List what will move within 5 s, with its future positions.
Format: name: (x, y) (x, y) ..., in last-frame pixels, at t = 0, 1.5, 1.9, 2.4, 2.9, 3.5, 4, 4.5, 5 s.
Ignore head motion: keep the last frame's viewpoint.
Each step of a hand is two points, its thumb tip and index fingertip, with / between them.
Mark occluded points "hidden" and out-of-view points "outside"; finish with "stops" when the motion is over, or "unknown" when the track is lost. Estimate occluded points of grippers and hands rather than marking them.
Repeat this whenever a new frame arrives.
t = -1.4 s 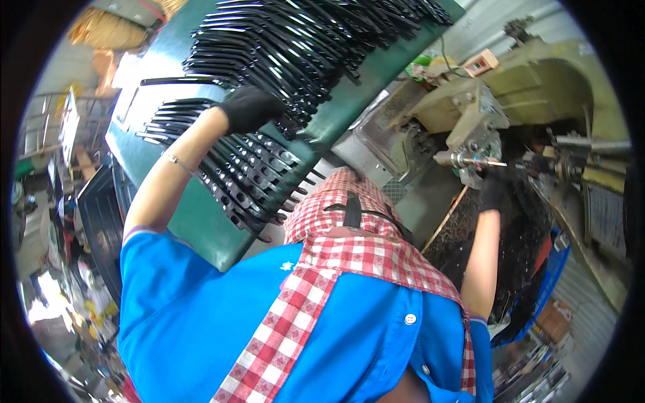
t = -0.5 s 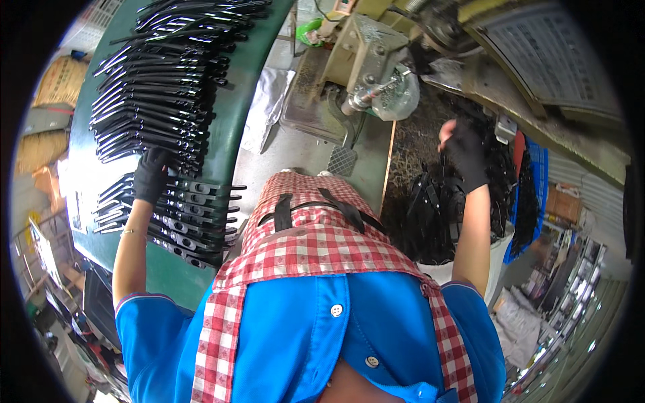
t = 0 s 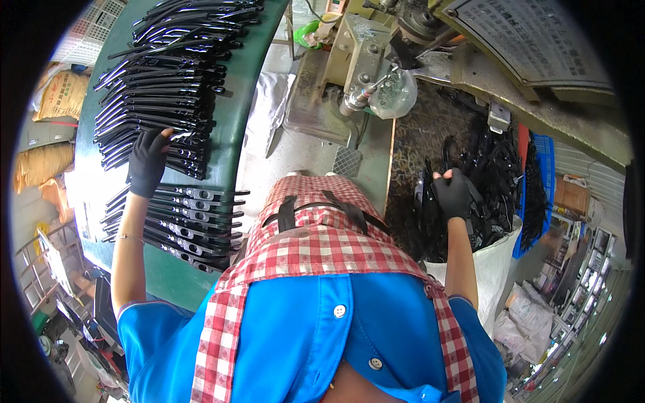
bent black metal tube: (151, 146) (280, 69) (287, 56) (287, 47) (279, 47) (285, 50) (109, 206) (124, 212) (175, 187)
black plastic end piece: (443, 181) (414, 105) (417, 95) (414, 93) (409, 98) (401, 84) (224, 183) (214, 192) (213, 193)
left hand: (163, 144)/(172, 129) (340, 95)/(322, 80) (343, 80)/(328, 68) (349, 77)/(341, 62) (338, 80)/(338, 62) (353, 80)/(360, 61) (179, 180)/(184, 176) (167, 193)/(163, 183) (171, 175)/(171, 164)
right hand: (431, 178)/(443, 181) (403, 121)/(418, 99) (403, 106)/(414, 85) (395, 106)/(408, 92) (403, 111)/(418, 98) (389, 101)/(393, 96) (390, 92)/(396, 93) (397, 88)/(399, 86) (393, 77)/(398, 74)

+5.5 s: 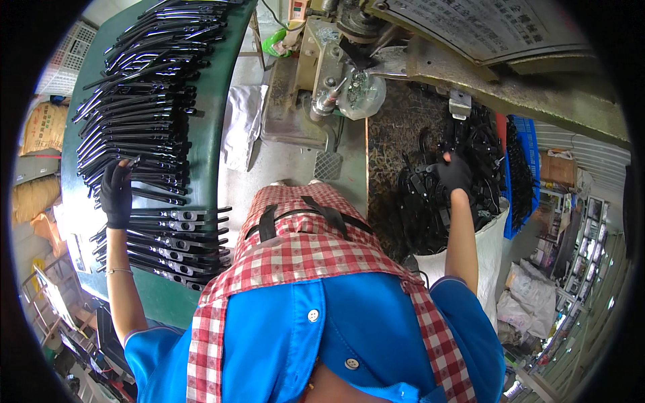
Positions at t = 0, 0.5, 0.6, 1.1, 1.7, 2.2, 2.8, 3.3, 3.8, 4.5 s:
bent black metal tube: (118, 176) (167, 139) (196, 133) (254, 128) (258, 124) (253, 89) (253, 72) (250, 60) (256, 67) (237, 78)
black plastic end piece: hidden (482, 161) (481, 158) (411, 126) (390, 118) (380, 90) (383, 79) (385, 83) (379, 95) (378, 98)
left hand: (126, 172)/(127, 160) (204, 127)/(208, 107) (241, 129)/(241, 111) (311, 134)/(300, 123) (311, 127)/(298, 119) (307, 95)/(299, 83) (315, 82)/(306, 72) (314, 77)/(305, 66) (309, 88)/(306, 76) (288, 89)/(291, 74)
right hand: (438, 161)/(444, 155) (481, 162)/(482, 156) (493, 158)/(490, 155) (460, 120)/(452, 131) (425, 95)/(415, 99) (395, 78)/(389, 82) (396, 75)/(392, 90) (392, 109)/(404, 111) (364, 112)/(383, 101) (354, 142)/(355, 139)

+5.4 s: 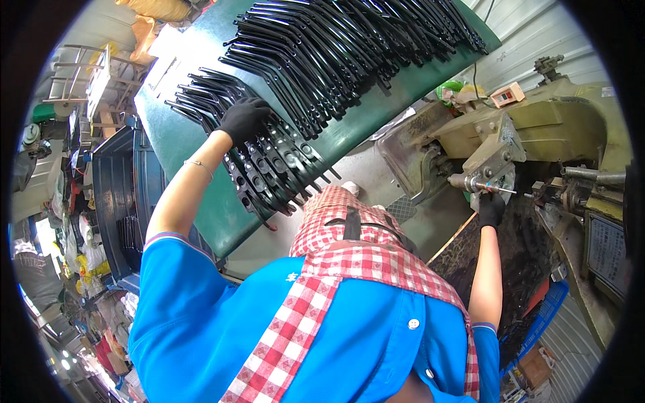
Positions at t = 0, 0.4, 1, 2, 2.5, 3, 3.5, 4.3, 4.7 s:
bent black metal tube: (254, 109) (273, 118) (273, 118) hidden hidden hidden hidden hidden hidden
bent black metal tube: hidden hidden (269, 69) (417, 124) (425, 144) (416, 135) (431, 127) (467, 114) (466, 108)
black plastic end piece: hidden hidden hidden (514, 267) (507, 246) (491, 232) (491, 234) (518, 213) (502, 211)
left hand: (261, 119)/(268, 114) (272, 110)/(279, 102) (276, 73)/(287, 66) (436, 155)/(439, 142) (449, 181)/(448, 166) (440, 175)/(433, 157) (455, 183)/(444, 159) (489, 163)/(485, 145) (481, 163)/(482, 144)
right hand: (483, 187)/(485, 190) (481, 188)/(485, 187) (510, 191)/(511, 187) (515, 268)/(519, 265) (515, 250)/(511, 239) (468, 254)/(462, 253) (478, 240)/(496, 233) (505, 218)/(519, 204) (490, 213)/(503, 213)

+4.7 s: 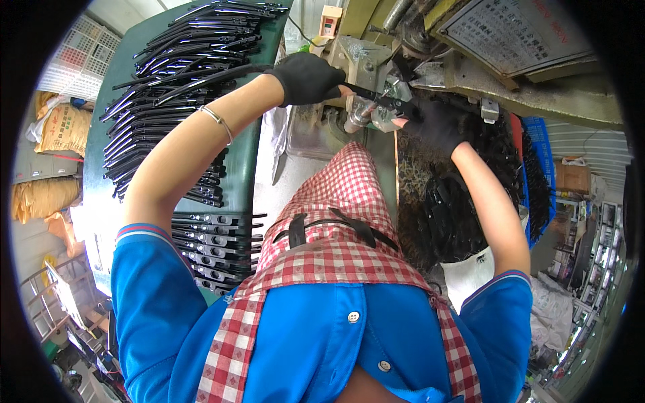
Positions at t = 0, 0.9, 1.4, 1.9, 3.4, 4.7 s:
bent black metal tube: (292, 73) (284, 89) (174, 218) hidden hidden hidden
black plastic end piece: (408, 110) (397, 87) (238, 220) hidden hidden hidden
bent black metal tube: hidden hidden hidden hidden (297, 143) (290, 87)
black plastic end piece: hidden hidden hidden hidden (443, 142) (410, 99)
left hand: (346, 97)/(335, 83) (340, 100)/(351, 87) (183, 220)/(187, 212) (182, 207)/(186, 191) (344, 152)/(330, 140) (342, 95)/(328, 85)
right hand: (399, 122)/(410, 110) (384, 108)/(384, 104) (389, 107)/(392, 106) (389, 92)/(389, 89) (490, 136)/(483, 146) (425, 89)/(423, 92)

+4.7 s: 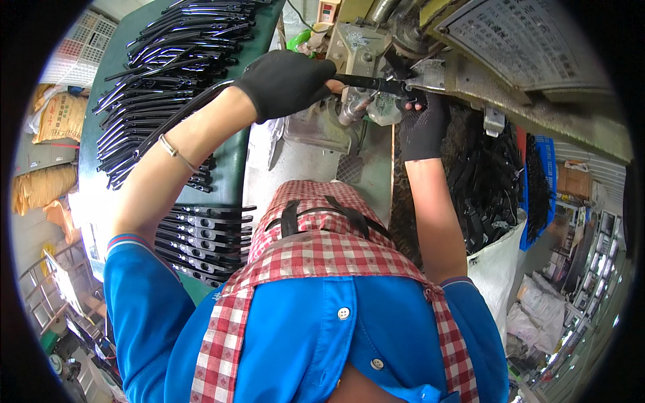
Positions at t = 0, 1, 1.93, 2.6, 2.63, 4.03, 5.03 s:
bent black metal tube: (280, 78) (274, 82) (174, 171) hidden hidden hidden hidden
black plastic end piece: (411, 94) (408, 102) (265, 168) hidden hidden hidden hidden
bent black metal tube: hidden hidden hidden hidden hidden (256, 130) (275, 82)
black plastic end piece: hidden hidden hidden hidden hidden (408, 148) (412, 96)
left hand: (335, 88)/(322, 76) (318, 96)/(316, 82) (206, 172)/(208, 170) (172, 181)/(173, 165) (170, 182)/(172, 166) (307, 145)/(298, 132) (331, 93)/(320, 83)
right hand: (428, 84)/(426, 86) (405, 115)/(400, 112) (384, 97)/(388, 96) (392, 82)/(385, 79) (385, 82)/(378, 78) (402, 160)/(410, 138) (399, 105)/(411, 88)

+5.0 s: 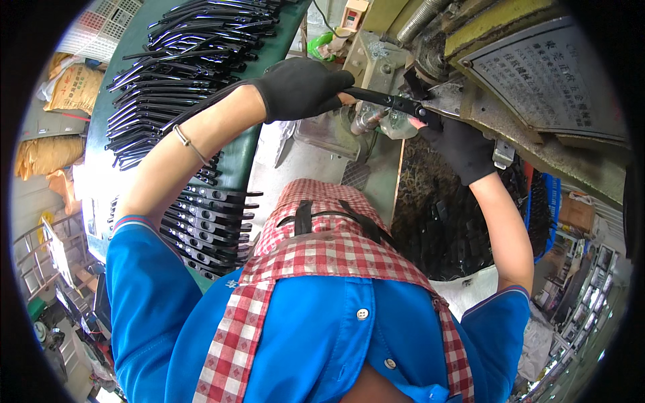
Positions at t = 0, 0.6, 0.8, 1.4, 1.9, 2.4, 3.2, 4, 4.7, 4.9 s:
bent black metal tube: (292, 86) (300, 66) (301, 71) (293, 77) (168, 169) (168, 193) (185, 186) (185, 186) hidden hidden
black plastic end piece: (425, 114) (415, 114) (415, 117) (418, 121) (262, 169) (233, 192) (225, 194) (225, 194) hidden hidden
bent black metal tube: hidden hidden hidden hidden hidden hidden hidden (162, 146) (264, 132) (264, 124)
black plastic end piece: hidden hidden hidden hidden hidden hidden hidden (463, 183) (412, 161) (402, 162)
left hand: (346, 103)/(336, 91) (348, 97)/(348, 81) (340, 98)/(344, 84) (350, 99)/(358, 79) (209, 167)/(212, 163) (182, 179)/(175, 170) (171, 154)/(175, 144) (169, 147)/(177, 129) (313, 147)/(301, 133) (314, 147)/(299, 132)
right hand: (411, 123)/(426, 106) (397, 126)/(417, 113) (405, 140)/(417, 132) (395, 128)/(400, 123) (399, 108)/(401, 110) (414, 102)/(414, 104) (390, 97)/(394, 95) (454, 183)/(468, 186) (417, 162)/(416, 170) (402, 160)/(412, 162)

